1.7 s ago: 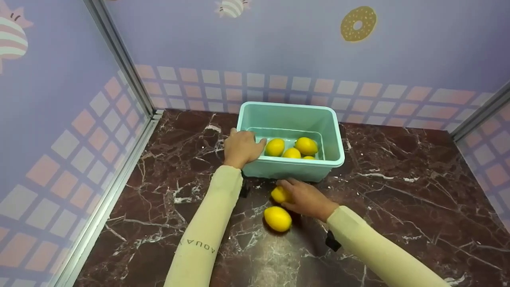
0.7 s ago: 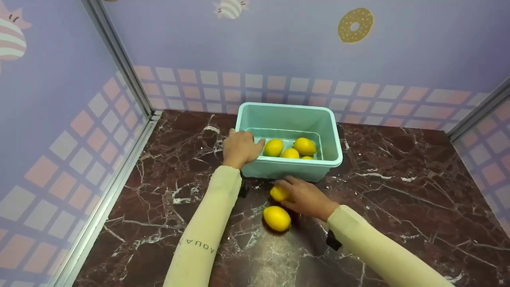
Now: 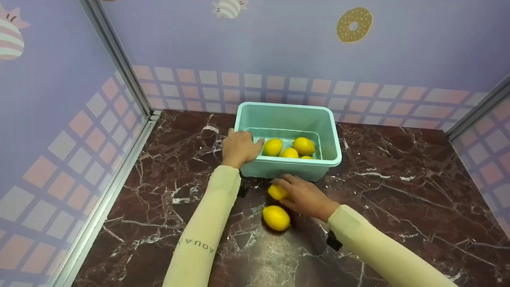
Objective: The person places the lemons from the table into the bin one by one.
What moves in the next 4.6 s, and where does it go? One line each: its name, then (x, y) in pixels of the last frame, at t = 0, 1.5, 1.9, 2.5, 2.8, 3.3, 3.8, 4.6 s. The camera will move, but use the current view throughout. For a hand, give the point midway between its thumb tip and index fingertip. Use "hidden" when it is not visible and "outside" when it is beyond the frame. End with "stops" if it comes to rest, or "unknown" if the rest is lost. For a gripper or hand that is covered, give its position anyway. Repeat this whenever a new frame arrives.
yellow lemon: (278, 192) (275, 188) (275, 187) (276, 183) (276, 181) (277, 179) (278, 175) (280, 169)
right hand: (274, 188) (270, 186) (270, 183) (270, 179) (271, 177) (271, 175) (273, 173) (274, 166)

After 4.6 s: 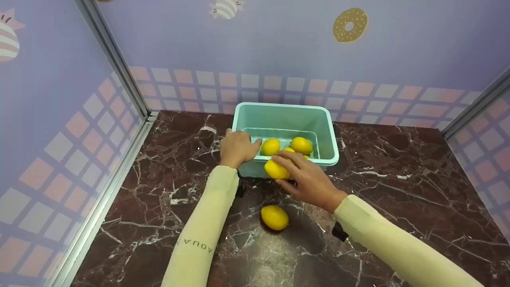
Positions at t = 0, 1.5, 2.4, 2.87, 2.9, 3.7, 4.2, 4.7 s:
yellow lemon: (278, 169) (285, 147) (288, 138) (290, 133) (290, 133) (295, 126) (297, 122) (285, 142)
right hand: (272, 166) (278, 145) (282, 135) (284, 130) (285, 130) (288, 123) (292, 118) (293, 117)

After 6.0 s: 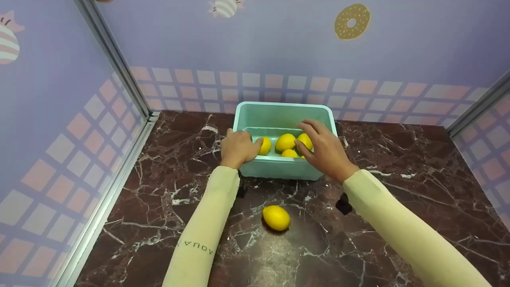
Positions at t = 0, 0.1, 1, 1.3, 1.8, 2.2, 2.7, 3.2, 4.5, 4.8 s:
right hand: (293, 131) (292, 133) (289, 145) (287, 149) (283, 159) (281, 166) (278, 174) (276, 182) (269, 203) (267, 207)

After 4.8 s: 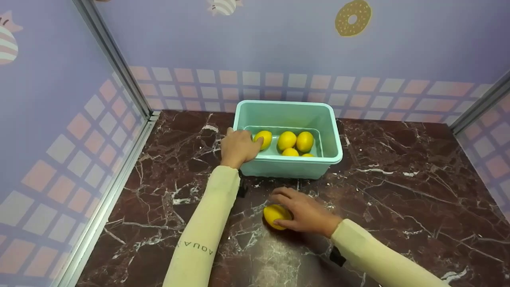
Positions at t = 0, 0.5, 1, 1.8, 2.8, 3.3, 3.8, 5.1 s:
yellow lemon: (277, 217) (277, 216) (276, 217) (275, 215) (276, 209) (274, 203) (274, 193) (276, 172)
right hand: (268, 207) (267, 212) (266, 215) (265, 213) (265, 206) (264, 199) (263, 190) (265, 168)

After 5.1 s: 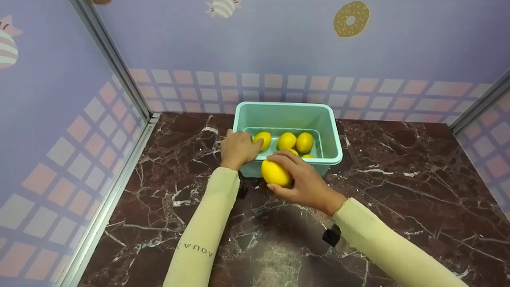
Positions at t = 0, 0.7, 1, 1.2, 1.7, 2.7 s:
yellow lemon: (276, 173) (278, 159) (281, 151) (283, 147) (289, 138) (268, 154)
right hand: (265, 169) (267, 154) (270, 147) (273, 142) (280, 133) (288, 127)

